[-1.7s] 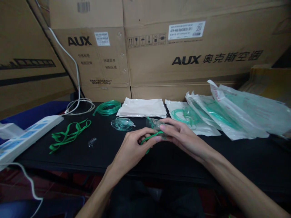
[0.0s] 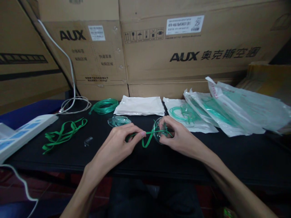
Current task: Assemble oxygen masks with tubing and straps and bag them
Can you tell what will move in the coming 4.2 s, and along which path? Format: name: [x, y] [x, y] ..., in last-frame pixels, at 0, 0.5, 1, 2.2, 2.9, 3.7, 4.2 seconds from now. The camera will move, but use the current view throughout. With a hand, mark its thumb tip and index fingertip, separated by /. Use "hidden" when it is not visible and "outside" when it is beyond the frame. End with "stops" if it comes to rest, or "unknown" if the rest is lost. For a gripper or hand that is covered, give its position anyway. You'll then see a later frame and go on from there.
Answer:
clear green oxygen mask: [162, 131] [160, 136] [161, 136] [161, 136] [167, 133] [163, 132] [165, 131]
green elastic strap: [148, 136] [144, 141] [148, 140] [147, 141] [148, 136] [140, 132] [146, 134]
left hand: [147, 134]/[146, 138] [157, 139]/[157, 139] [150, 135]/[149, 139] [158, 139]/[159, 141] [141, 130]/[141, 135] [153, 136]/[153, 144] [153, 143]/[152, 152]
right hand: [162, 136]/[162, 132] [158, 143]/[157, 141] [159, 140]/[159, 138] [157, 142]/[157, 142] [164, 134]/[165, 135] [157, 138]/[158, 134] [160, 135]/[160, 132]

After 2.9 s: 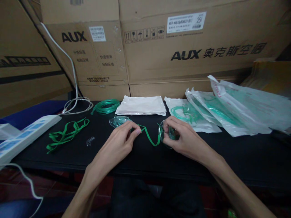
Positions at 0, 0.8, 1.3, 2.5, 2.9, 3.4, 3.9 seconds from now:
clear green oxygen mask: [168, 133] [164, 132] [166, 131] [170, 128] [169, 127] [169, 127] [165, 132]
green elastic strap: [149, 136] [141, 132] [147, 134] [129, 137] [36, 115] [66, 130] [57, 139]
left hand: [142, 130]/[142, 135] [154, 136]/[154, 144] [154, 143]/[153, 152] [130, 126]/[124, 144] [31, 93]/[41, 105] [73, 127]/[74, 124] [142, 133]/[142, 125]
right hand: [165, 134]/[166, 135] [158, 138]/[159, 134] [161, 135]/[161, 132] [164, 128]/[165, 125] [163, 128]/[164, 126] [163, 128]/[164, 126] [158, 135]/[161, 126]

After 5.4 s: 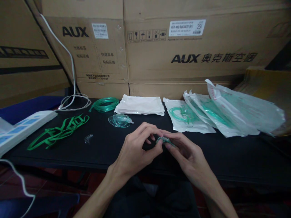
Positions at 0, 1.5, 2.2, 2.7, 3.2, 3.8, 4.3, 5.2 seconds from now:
clear green oxygen mask: [165, 142] [167, 135] [166, 135] [167, 138] [167, 140] [167, 141] [171, 140] [171, 140]
small metal nose clip: [160, 139] [162, 137] [160, 136] [161, 138] [162, 138] [162, 140] [165, 137] [166, 136]
left hand: [160, 142]/[164, 137] [161, 135]/[164, 134] [159, 136]/[160, 132] [161, 139]/[163, 135] [163, 140]/[163, 133] [162, 142]/[162, 134] [162, 137]/[162, 138] [166, 138]/[167, 143]
right hand: [166, 144]/[162, 137] [167, 139]/[166, 128] [165, 142]/[164, 128] [164, 143]/[165, 133] stops

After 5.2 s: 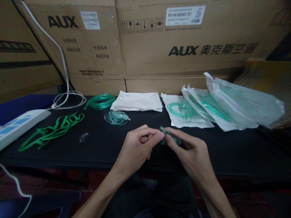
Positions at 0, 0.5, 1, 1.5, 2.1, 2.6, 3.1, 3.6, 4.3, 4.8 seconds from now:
clear green oxygen mask: [168, 136] [166, 137] [164, 140] [159, 139] [160, 139] [162, 143] [158, 143] [158, 145] [143, 130] [118, 113]
small metal nose clip: [163, 132] [163, 131] [158, 137] [152, 136] [152, 136] [153, 140] [140, 134] [89, 137] hidden hidden
left hand: [163, 134]/[164, 139] [162, 134]/[161, 133] [157, 144]/[162, 130] [152, 141]/[158, 129] [151, 142]/[157, 131] [153, 146]/[160, 137] [145, 141]/[145, 133] [97, 142]/[99, 128] [94, 128]/[100, 117] [113, 116]/[117, 103]
right hand: [165, 137]/[160, 130] [166, 135]/[160, 127] [164, 135]/[158, 130] [158, 146]/[157, 132] [159, 144]/[160, 135] [161, 140]/[160, 140] [159, 142]/[159, 140] [159, 143]/[158, 140] [145, 131]/[145, 124] [125, 114]/[122, 109]

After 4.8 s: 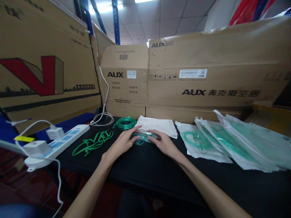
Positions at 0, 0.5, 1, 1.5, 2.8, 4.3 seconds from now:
white and clear packaging bag: [197, 141] [197, 141] [197, 141] [197, 140] [181, 117] [165, 118]
oxygen mask with green tubing and strap: [197, 140] [197, 140] [197, 140] [198, 138] [182, 115] [205, 153]
left hand: [139, 137]/[143, 128] [138, 137]/[144, 136] [138, 135]/[143, 132] [194, 143]/[191, 144] [175, 113]/[174, 113] [154, 115]/[158, 116]
right hand: [148, 137]/[146, 132] [145, 141]/[139, 134] [152, 144]/[147, 132] [205, 147]/[196, 141] [201, 139]/[193, 138] [210, 161]/[214, 155]

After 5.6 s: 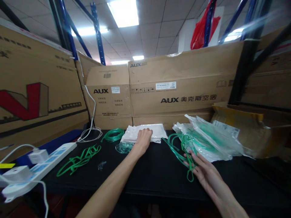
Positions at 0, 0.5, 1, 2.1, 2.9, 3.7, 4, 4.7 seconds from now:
white and clear packaging bag: [148, 132] [148, 131] [145, 132] [144, 133] [141, 134] stops
oxygen mask with green tubing and strap: [183, 149] [182, 148] [182, 148] [180, 150] [159, 163] stops
left hand: [154, 138]/[152, 134] [148, 136]/[148, 132] [144, 135]/[142, 131] [138, 134]/[138, 131] [159, 154]/[157, 149] [158, 156]/[158, 159] [158, 157]/[160, 159] [159, 160]/[161, 157]
right hand: [189, 156]/[190, 151] [189, 155]/[190, 151] [188, 154]/[189, 150] [185, 154]/[186, 150] [164, 153]/[163, 149] [159, 158]/[157, 159] [160, 159]/[159, 162] [160, 159]/[163, 167]

